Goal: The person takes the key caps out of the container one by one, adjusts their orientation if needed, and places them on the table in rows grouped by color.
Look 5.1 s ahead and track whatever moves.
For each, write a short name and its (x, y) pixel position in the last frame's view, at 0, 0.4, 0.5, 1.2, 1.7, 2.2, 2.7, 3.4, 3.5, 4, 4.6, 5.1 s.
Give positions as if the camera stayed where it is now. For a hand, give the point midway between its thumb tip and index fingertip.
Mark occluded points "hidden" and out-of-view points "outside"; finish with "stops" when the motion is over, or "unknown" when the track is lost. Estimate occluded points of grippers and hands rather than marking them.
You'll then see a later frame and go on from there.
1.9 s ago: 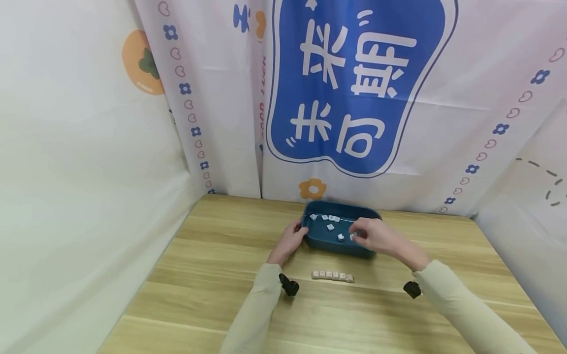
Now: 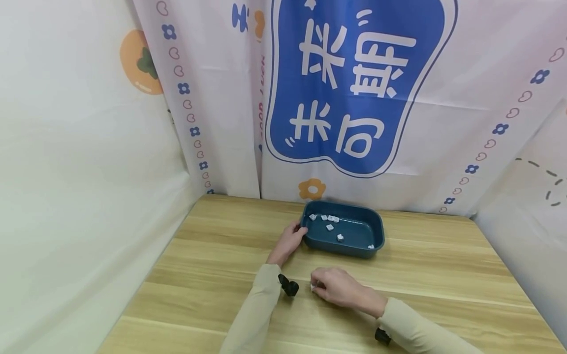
white key cap: (370, 247) (370, 247) (370, 247) (370, 247) hidden hidden hidden hidden hidden hidden hidden (356, 229)
right hand: (305, 289) (307, 290) (308, 290) (323, 268) (332, 249) (346, 242) (355, 239) (357, 241) (356, 241) (354, 238) (346, 233) (343, 231)

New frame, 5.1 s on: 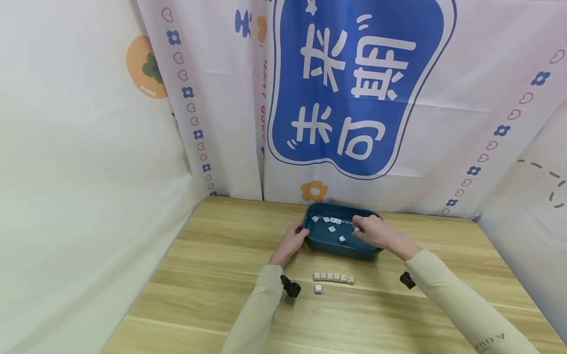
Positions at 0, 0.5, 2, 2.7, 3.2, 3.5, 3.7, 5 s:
white key cap: (357, 230) (354, 234) (331, 282) (325, 289) stops
right hand: (344, 232) (342, 238) (320, 282) (315, 291) (313, 292) (313, 290) (311, 288) (325, 248)

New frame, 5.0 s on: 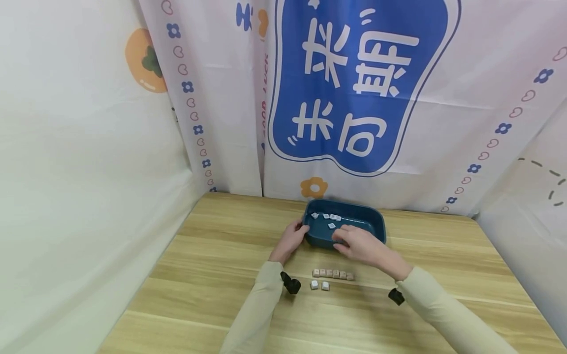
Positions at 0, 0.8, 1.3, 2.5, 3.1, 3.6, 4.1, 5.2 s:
white key cap: (342, 235) (342, 235) (342, 235) (341, 233) (343, 226) (343, 224) (343, 226) (344, 248)
right hand: (325, 245) (330, 235) (332, 231) (331, 234) (331, 227) (333, 226) (334, 227) (335, 250)

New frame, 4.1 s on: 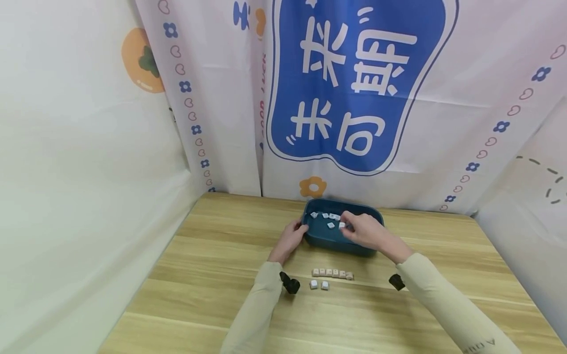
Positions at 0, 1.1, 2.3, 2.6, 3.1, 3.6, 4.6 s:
white key cap: (342, 225) (343, 248) (332, 284) stops
right hand: (333, 227) (334, 250) (323, 286) (322, 286) (322, 283) (325, 258) (325, 228)

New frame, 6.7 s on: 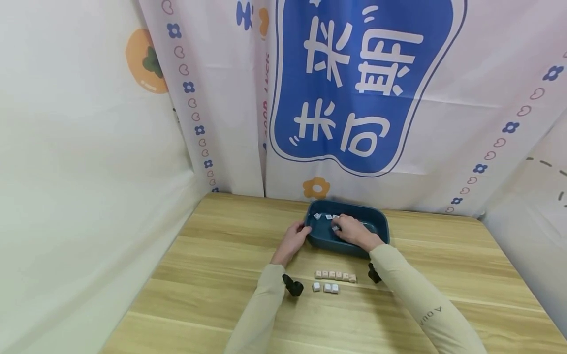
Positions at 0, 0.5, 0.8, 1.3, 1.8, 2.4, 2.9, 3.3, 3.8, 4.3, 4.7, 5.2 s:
white key cap: (336, 228) (338, 223) (341, 221) (347, 223) (348, 234) (345, 261) (343, 283) (343, 285) (342, 288) stops
right hand: (326, 228) (327, 223) (328, 220) (335, 224) (336, 236) (333, 263) (333, 283) (331, 286) (332, 290) (333, 292) (332, 291) (337, 268)

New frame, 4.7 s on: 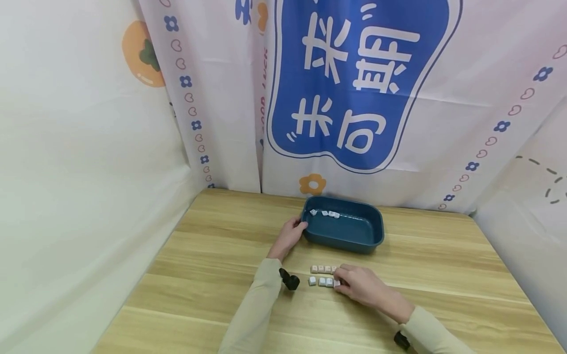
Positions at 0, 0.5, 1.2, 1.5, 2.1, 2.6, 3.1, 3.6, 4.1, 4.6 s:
right hand: (328, 285) (333, 263) (331, 238) (329, 228) (329, 220) stops

